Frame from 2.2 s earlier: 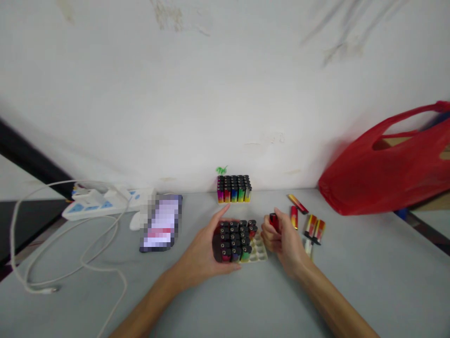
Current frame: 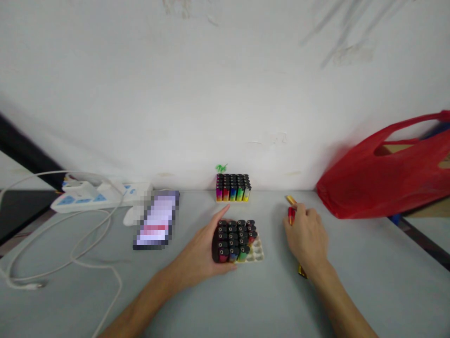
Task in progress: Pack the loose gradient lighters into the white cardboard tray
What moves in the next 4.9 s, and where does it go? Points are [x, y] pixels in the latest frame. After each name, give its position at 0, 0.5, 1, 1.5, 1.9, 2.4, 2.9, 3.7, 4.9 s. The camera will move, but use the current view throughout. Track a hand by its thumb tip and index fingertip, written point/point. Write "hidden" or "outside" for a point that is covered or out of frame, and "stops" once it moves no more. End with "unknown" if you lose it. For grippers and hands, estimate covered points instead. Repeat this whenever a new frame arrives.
red-yellow gradient lighter: [291, 216] [264, 219] [269, 209] [275, 216] [276, 224] [274, 224] stops
right hand: [291, 216]/[294, 209] [269, 222]/[259, 218] [266, 210]/[261, 223] [275, 204]/[270, 224] [273, 207]/[279, 235] [268, 213]/[276, 236] [269, 208]/[272, 234] [267, 209]/[269, 237] [267, 215]/[275, 236]

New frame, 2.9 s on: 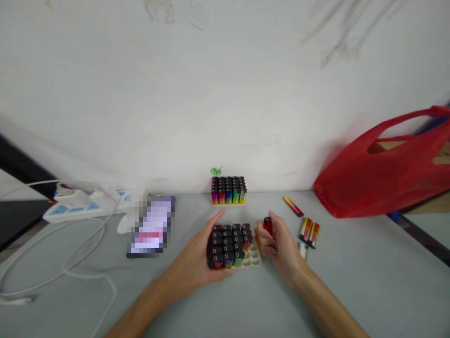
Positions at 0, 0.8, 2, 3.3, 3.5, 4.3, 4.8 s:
red-yellow gradient lighter: [268, 226] [266, 228] [268, 226] [251, 245] [250, 250] stops
red-yellow gradient lighter: [293, 207] [293, 207] [293, 207] [293, 207] [293, 207] [293, 205] [269, 215]
right hand: [264, 211]/[269, 238] [262, 212]/[265, 241] [263, 218]/[272, 239] [250, 251]/[250, 243] [248, 257]/[246, 249] [281, 212]/[282, 203] [274, 216]/[268, 217]

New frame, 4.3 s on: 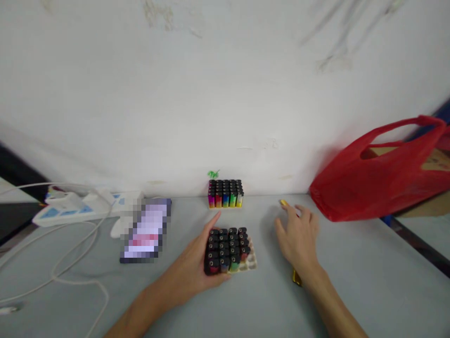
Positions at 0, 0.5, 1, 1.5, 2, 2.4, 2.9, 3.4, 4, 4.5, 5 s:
red-yellow gradient lighter: [290, 208] [266, 219] [256, 216] [272, 225] [265, 231] [265, 230] [263, 230] [263, 232] [261, 233] [259, 232] [246, 269]
right hand: [278, 216]/[279, 206] [271, 220]/[264, 220] [256, 219]/[255, 217] [272, 205]/[267, 212] [260, 217]/[270, 244] [260, 218]/[268, 243] [260, 216]/[266, 244] [259, 217]/[267, 244] [256, 220]/[264, 245] [255, 216]/[254, 230] [248, 281]/[247, 264]

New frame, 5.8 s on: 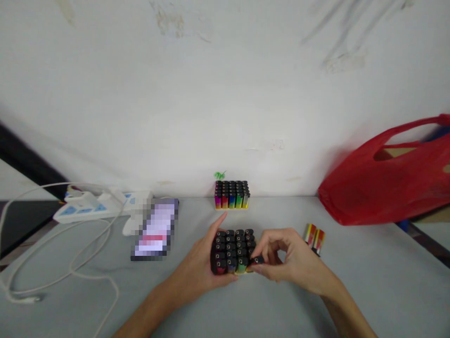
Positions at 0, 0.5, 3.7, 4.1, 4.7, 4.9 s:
gold-silver gradient lighter: [319, 240] [319, 240] hidden [286, 228] [287, 213] [282, 216]
gold-silver gradient lighter: [310, 235] [310, 235] [281, 239] [280, 246] stops
right hand: [251, 271]/[256, 262] [258, 235]/[254, 231] [275, 220]/[280, 227] [276, 214]/[283, 230] [285, 208]/[275, 207] [285, 206]/[273, 215]

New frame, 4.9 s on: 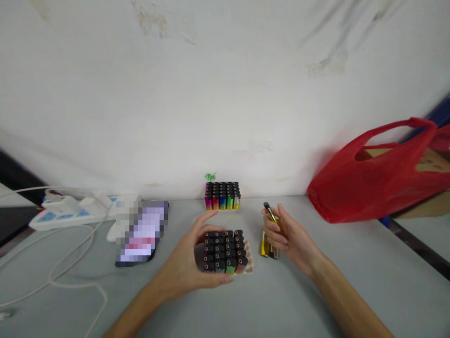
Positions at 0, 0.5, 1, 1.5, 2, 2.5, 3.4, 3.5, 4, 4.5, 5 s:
gold-silver gradient lighter: [271, 216] [270, 222] [275, 225] [278, 223] [279, 221] [274, 225] [251, 245] [251, 244] [250, 248] stops
gold-silver gradient lighter: [274, 250] [274, 250] [274, 250] [274, 250] [274, 250] [274, 250] [274, 250] [274, 250] [274, 250] [260, 243] [266, 223]
left hand: [230, 281]/[218, 214] [226, 284]/[224, 217] stops
right hand: [274, 206]/[263, 215] [272, 208]/[270, 233] [271, 211]/[280, 238] [274, 209]/[282, 235] [275, 209]/[283, 235] [270, 213]/[277, 238] [247, 238]/[245, 243] [247, 240]/[244, 243] [265, 224]/[269, 227] [255, 230]/[262, 237] [265, 215]/[267, 214]

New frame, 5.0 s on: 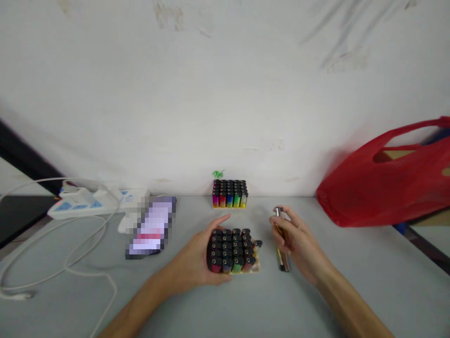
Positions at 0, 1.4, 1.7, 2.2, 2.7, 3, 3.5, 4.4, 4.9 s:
gold-silver gradient lighter: [281, 223] [287, 225] [279, 227] [279, 232] [278, 233] [275, 232] [270, 244] [262, 256] [258, 255]
right hand: [273, 215]/[274, 214] [285, 211]/[291, 238] [277, 213]/[273, 232] [275, 214]/[281, 249] [273, 220]/[281, 247] [273, 215]/[264, 234] [272, 245]/[263, 240] [263, 261]/[260, 258] [275, 226]/[287, 237]

